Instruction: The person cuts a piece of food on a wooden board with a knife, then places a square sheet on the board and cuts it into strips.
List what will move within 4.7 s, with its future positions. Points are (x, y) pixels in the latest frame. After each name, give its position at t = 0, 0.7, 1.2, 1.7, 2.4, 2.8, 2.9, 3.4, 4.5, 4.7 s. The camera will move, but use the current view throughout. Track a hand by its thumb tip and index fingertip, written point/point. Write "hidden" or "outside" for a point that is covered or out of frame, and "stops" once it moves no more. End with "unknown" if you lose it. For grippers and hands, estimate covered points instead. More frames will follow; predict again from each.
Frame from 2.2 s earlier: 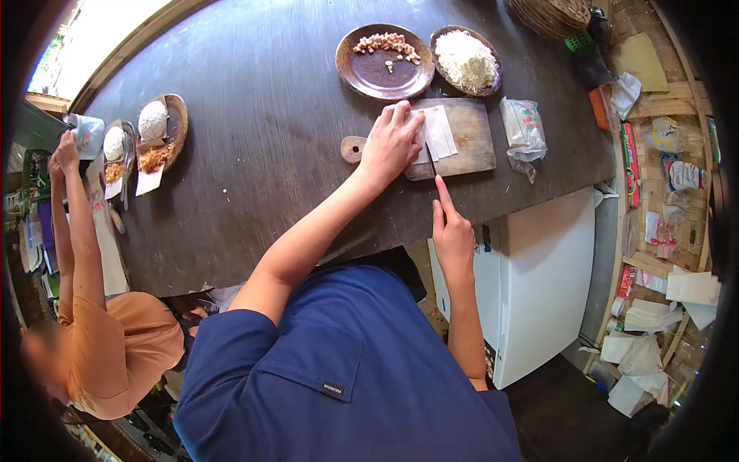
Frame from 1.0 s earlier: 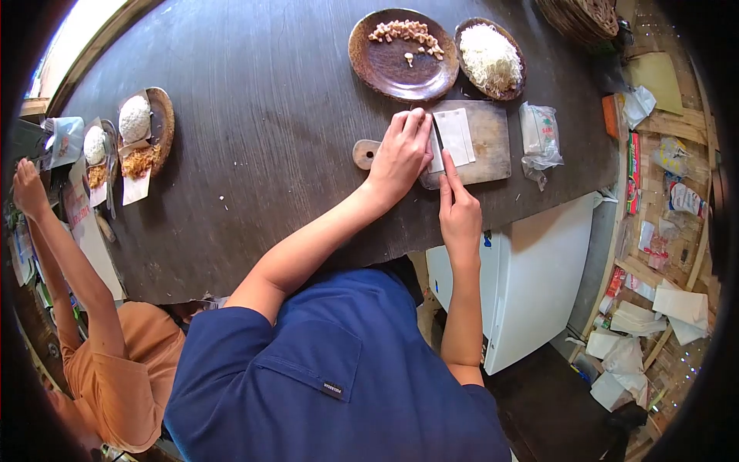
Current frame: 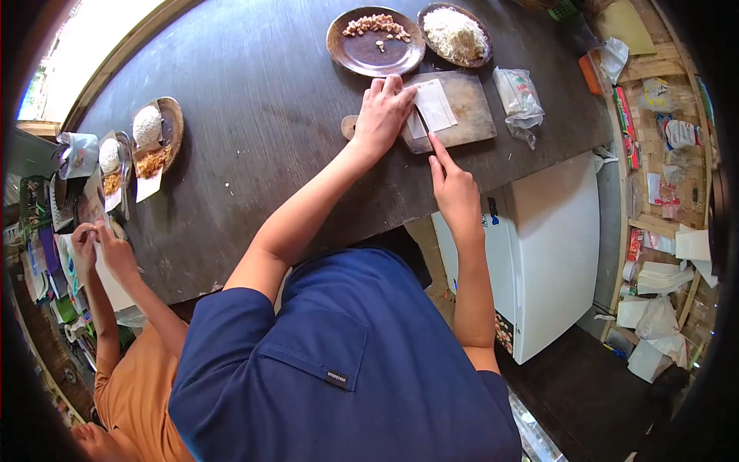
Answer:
kitchen knife with dark handle: (428, 132) (440, 150) (413, 114) (416, 116) (412, 114) (415, 124) (414, 126) (416, 140) (420, 143) (419, 144)
left hand: (410, 108)/(415, 88) (405, 104)/(402, 85) (401, 106)/(400, 92) (401, 105)/(400, 91) (400, 105)/(405, 87) (400, 106)/(406, 91) (400, 109)/(407, 92) (401, 112)/(408, 98) (404, 119)/(408, 105) (404, 119)/(408, 105)
right hand: (432, 159)/(432, 135) (440, 183)/(443, 156) (415, 142)/(418, 116) (418, 145)/(419, 119) (415, 141)/(416, 115) (417, 152)/(420, 126) (415, 155)/(419, 129) (416, 166)/(420, 140) (420, 176)/(424, 150) (419, 176)/(424, 149)

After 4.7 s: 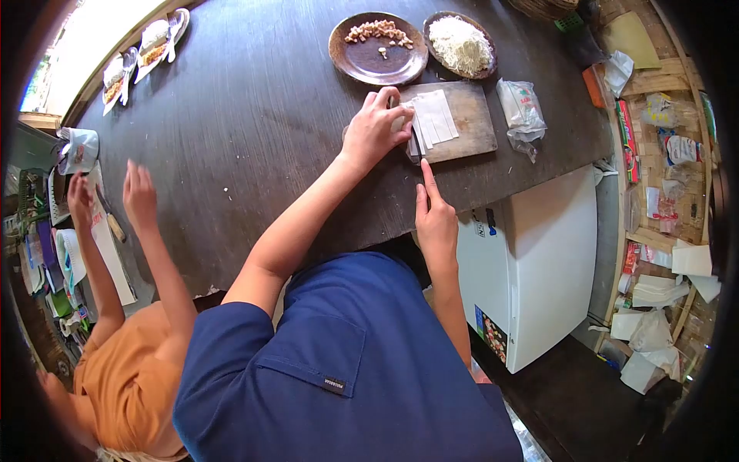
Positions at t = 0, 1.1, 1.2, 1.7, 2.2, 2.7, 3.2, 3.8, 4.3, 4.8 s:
kitchen knife with dark handle: (420, 155) (476, 186) (489, 177) (508, 131) (501, 129) (507, 158) (500, 177) (495, 173) (462, 182) (443, 179)
wooden cutting board with handle: (441, 122) (442, 124) (441, 123) (434, 122) (431, 128) (422, 144) stops
narrow white food strip: hidden hidden hidden hidden hidden hidden (445, 136) (433, 140) (417, 165) (418, 165)
left hand: (406, 128)/(410, 114) (410, 144)/(404, 122) (415, 143)/(409, 121) (453, 127)/(444, 104) (439, 126)/(421, 92) (445, 142)/(438, 123) (447, 143)/(444, 126) (445, 137)/(444, 130) (411, 169)/(417, 152) (414, 180)/(428, 162)
right hand: (419, 187)/(424, 160) (465, 196)/(495, 175) (478, 183)/(513, 165) (496, 134)/(521, 113) (490, 139)/(509, 119) (497, 162)/(515, 145) (491, 182)/(507, 165) (487, 185)/(502, 165) (464, 211)/(468, 179) (451, 214)/(447, 182)

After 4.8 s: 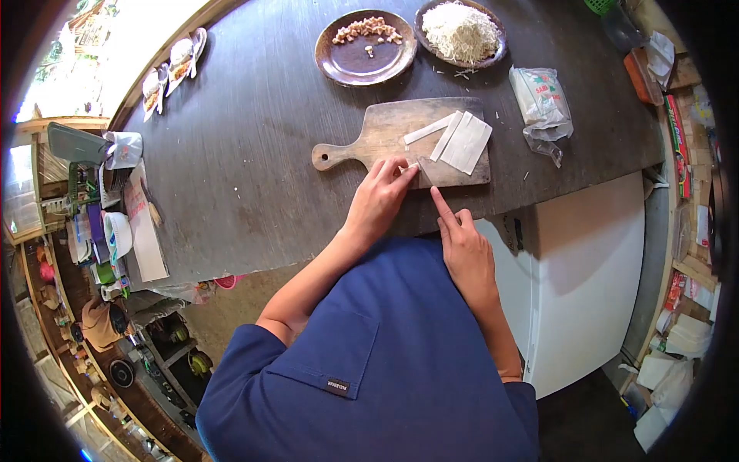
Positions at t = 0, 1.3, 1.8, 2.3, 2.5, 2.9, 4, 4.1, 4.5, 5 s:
kitchen knife with dark handle: (431, 185) (426, 184) (426, 184) (426, 184) (420, 173) (422, 180) (416, 170) stops
right hand: (440, 224)/(434, 189) (435, 224)/(427, 188) (437, 224)/(429, 188) (435, 224)/(429, 188) (430, 213)/(423, 178) (431, 218)/(425, 183) (427, 207)/(420, 174) stops

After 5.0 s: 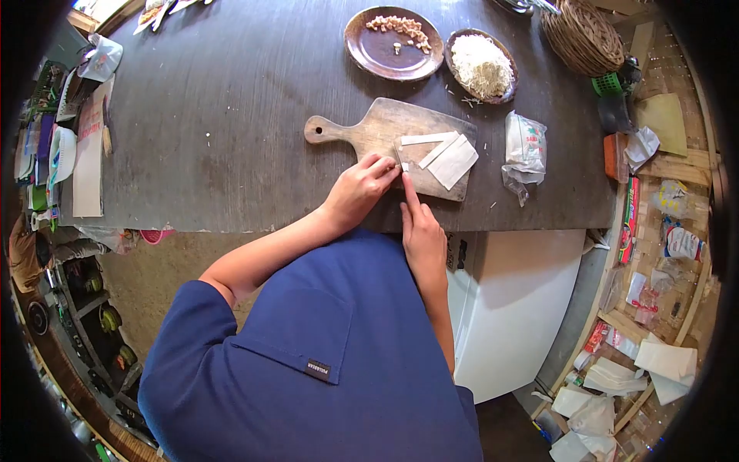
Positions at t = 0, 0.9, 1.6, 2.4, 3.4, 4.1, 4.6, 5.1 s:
kitchen knife with dark handle: (403, 171) (404, 173) (406, 186) (403, 169) (401, 169) (403, 181) (401, 177) (398, 170)

